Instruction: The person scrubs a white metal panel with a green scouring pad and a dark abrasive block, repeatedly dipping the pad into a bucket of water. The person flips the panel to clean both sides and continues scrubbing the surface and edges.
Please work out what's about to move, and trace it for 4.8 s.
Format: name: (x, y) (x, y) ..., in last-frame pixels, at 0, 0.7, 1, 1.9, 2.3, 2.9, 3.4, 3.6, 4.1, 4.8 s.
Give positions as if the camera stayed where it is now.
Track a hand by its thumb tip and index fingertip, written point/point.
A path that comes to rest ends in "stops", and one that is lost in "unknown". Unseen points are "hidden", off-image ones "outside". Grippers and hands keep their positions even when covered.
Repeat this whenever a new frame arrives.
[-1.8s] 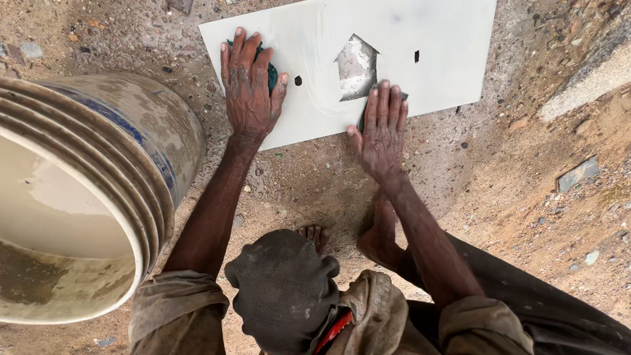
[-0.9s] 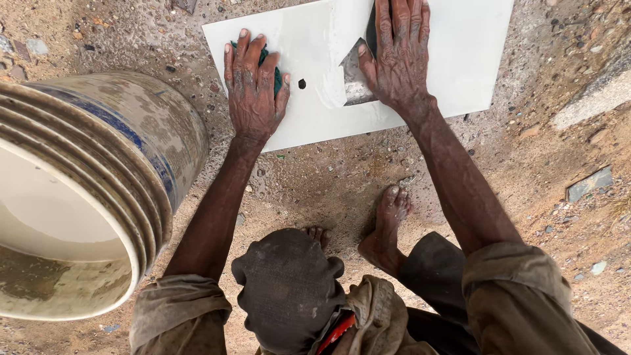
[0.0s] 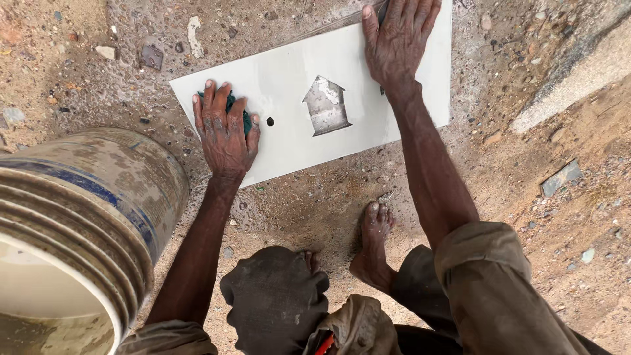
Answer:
green scouring pad: (235, 111) (231, 116) (230, 116) (233, 108) (240, 105) (241, 179) (256, 179) (260, 178) (262, 172) (263, 170)
dark gray abrasive block: (392, 12) (429, 96) (426, 112) (360, 30) (405, 3) outside outside (321, 7) outside (315, 12)
left hand: (252, 115)/(243, 100) (250, 117)/(240, 102) (248, 117)/(237, 102) (248, 110)/(239, 95) (248, 103)/(240, 79) (246, 173)/(224, 156) (261, 179)/(236, 162) (263, 179)/(236, 162) (265, 173)/(241, 157) (266, 170)/(240, 152)
right hand: (367, 47)/(406, 13) (404, 71)/(449, 49) (399, 80)/(446, 61) (337, 40)/(365, 5) (353, 17)/outside (336, 6)/outside outside (288, 24)/outside outside (287, 24)/outside

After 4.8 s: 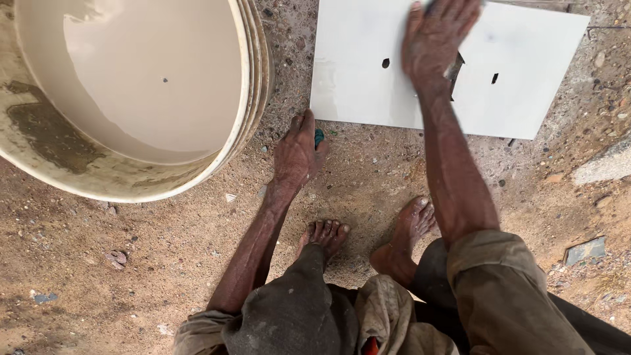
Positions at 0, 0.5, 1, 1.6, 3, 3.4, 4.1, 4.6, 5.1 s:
green scouring pad: (317, 138) (294, 130) (335, 86) (344, 80) (333, 90) (291, 99) (309, 140) (305, 137) (290, 141)
dark gray abrasive block: (439, 10) (332, 79) (450, 114) (518, 124) hidden (294, 18) (339, 7) (381, 7) (541, 31)
left hand: (321, 138)/(304, 112) (304, 137)/(299, 111) (333, 91)/(346, 63) (361, 83)/(357, 63) (338, 97)/(347, 76) (301, 98)/(295, 75) (314, 140)/(301, 110) (310, 139)/(296, 110) (297, 142)/(287, 114)
right hand: (412, 9)/outside (312, 108)/(326, 67) (413, 124)/(448, 95) (473, 113)/(520, 103) unknown

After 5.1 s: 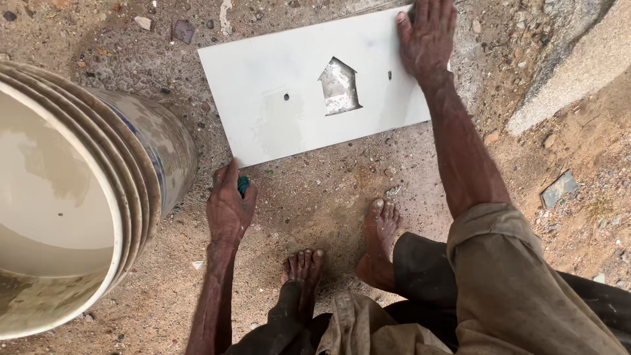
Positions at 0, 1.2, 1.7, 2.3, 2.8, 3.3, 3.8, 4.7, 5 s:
green scouring pad: (243, 185) (246, 183) (261, 171) (256, 175) (251, 182) (258, 173) (246, 173) (257, 210) (221, 268)
dark gray abrasive block: (422, 14) (420, 18) (317, 35) (402, 17) (420, 16) (349, 22) (248, 121) (261, 142) (223, 60)
left hand: (250, 185)/(231, 162) (252, 184)/(233, 160) (265, 171)/(244, 152) (260, 175)/(239, 153) (256, 182)/(236, 158) (261, 174)/(242, 152) (259, 178)/(241, 155) (270, 210)/(261, 193) (243, 256)/(231, 237)
right hand: (377, 22)/outside (374, 30)/outside (280, 53)/(296, 11) (360, 28)/outside (367, 25)/outside (299, 37)/outside (243, 150)/(223, 112) (247, 164)/(233, 122) (215, 96)/(215, 55)

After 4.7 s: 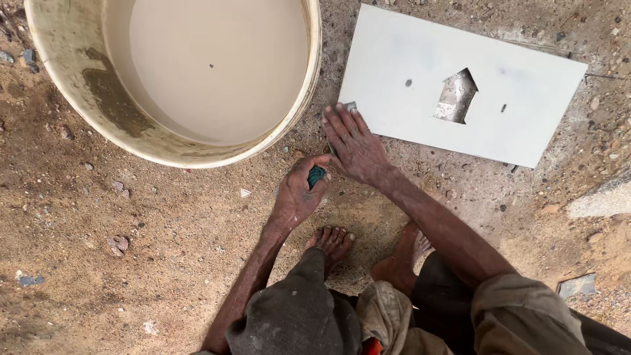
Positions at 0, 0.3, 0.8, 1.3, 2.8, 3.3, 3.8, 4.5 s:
green scouring pad: (315, 176) (292, 205) (236, 166) (228, 151) (200, 147) (373, 116) (368, 85) (360, 101)
dark gray abrasive block: (343, 118) (351, 31) (350, 80) (343, 120) (426, 64) (412, 77) (428, 149) (458, 92)
left hand: (328, 181)/(325, 162) (316, 203)/(313, 182) (268, 145)/(251, 135) (253, 125)/(234, 118) (221, 129)/(200, 119) (383, 116)/(395, 101) (373, 90)/(382, 76) (365, 107)/(372, 91)
right hand: (322, 131)/(328, 89) (328, 59)/(345, 24) (319, 90)/(338, 52) (313, 120)/(330, 83) (390, 79)/(427, 60) (380, 96)/(415, 76) (405, 157)/(432, 136) (430, 122)/(452, 95)

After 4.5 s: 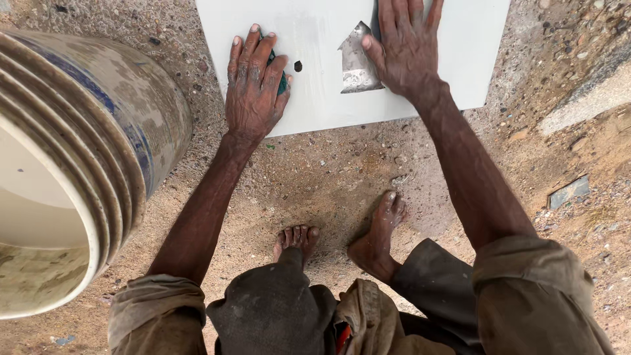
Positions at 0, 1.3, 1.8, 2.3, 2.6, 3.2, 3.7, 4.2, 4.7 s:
green scouring pad: (276, 75) (269, 83) (268, 86) (265, 87) (262, 85) (268, 84) (270, 81) (275, 76) (281, 76)
dark gray abrasive block: (388, 20) hidden (467, 54) (453, 119) (463, 30) (452, 77) (411, 45) (433, 93) (364, 107)
left hand: (286, 78)/(283, 59) (284, 86)/(279, 67) (281, 88)/(276, 69) (280, 88)/(273, 69) (278, 89)/(273, 70) (282, 87)/(276, 67) (282, 82)/(278, 61) (286, 79)/(281, 60) (289, 80)/(285, 61)
right hand: (366, 70)/(385, 23) (414, 22)/outside (445, 49)/(491, 25) (442, 78)/(484, 65) (437, 35)/(474, 15) (420, 69)/(468, 44) (370, 92)/(392, 51) (395, 129)/(407, 87) (383, 146)/(365, 103)

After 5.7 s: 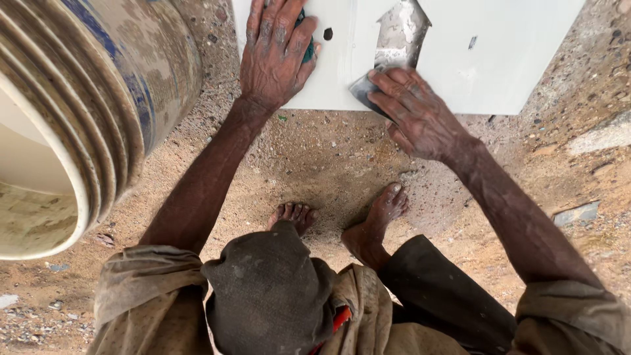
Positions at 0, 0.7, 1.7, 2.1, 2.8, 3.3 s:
dark gray abrasive block: (372, 93) (403, 97) (424, 83) (389, 82) (380, 84) (380, 74)
right hand: (401, 127)/(384, 93) (407, 129)/(392, 98) (414, 125)/(409, 83) (402, 126)/(387, 87) (365, 102)/(388, 66) (349, 85)/(377, 48)

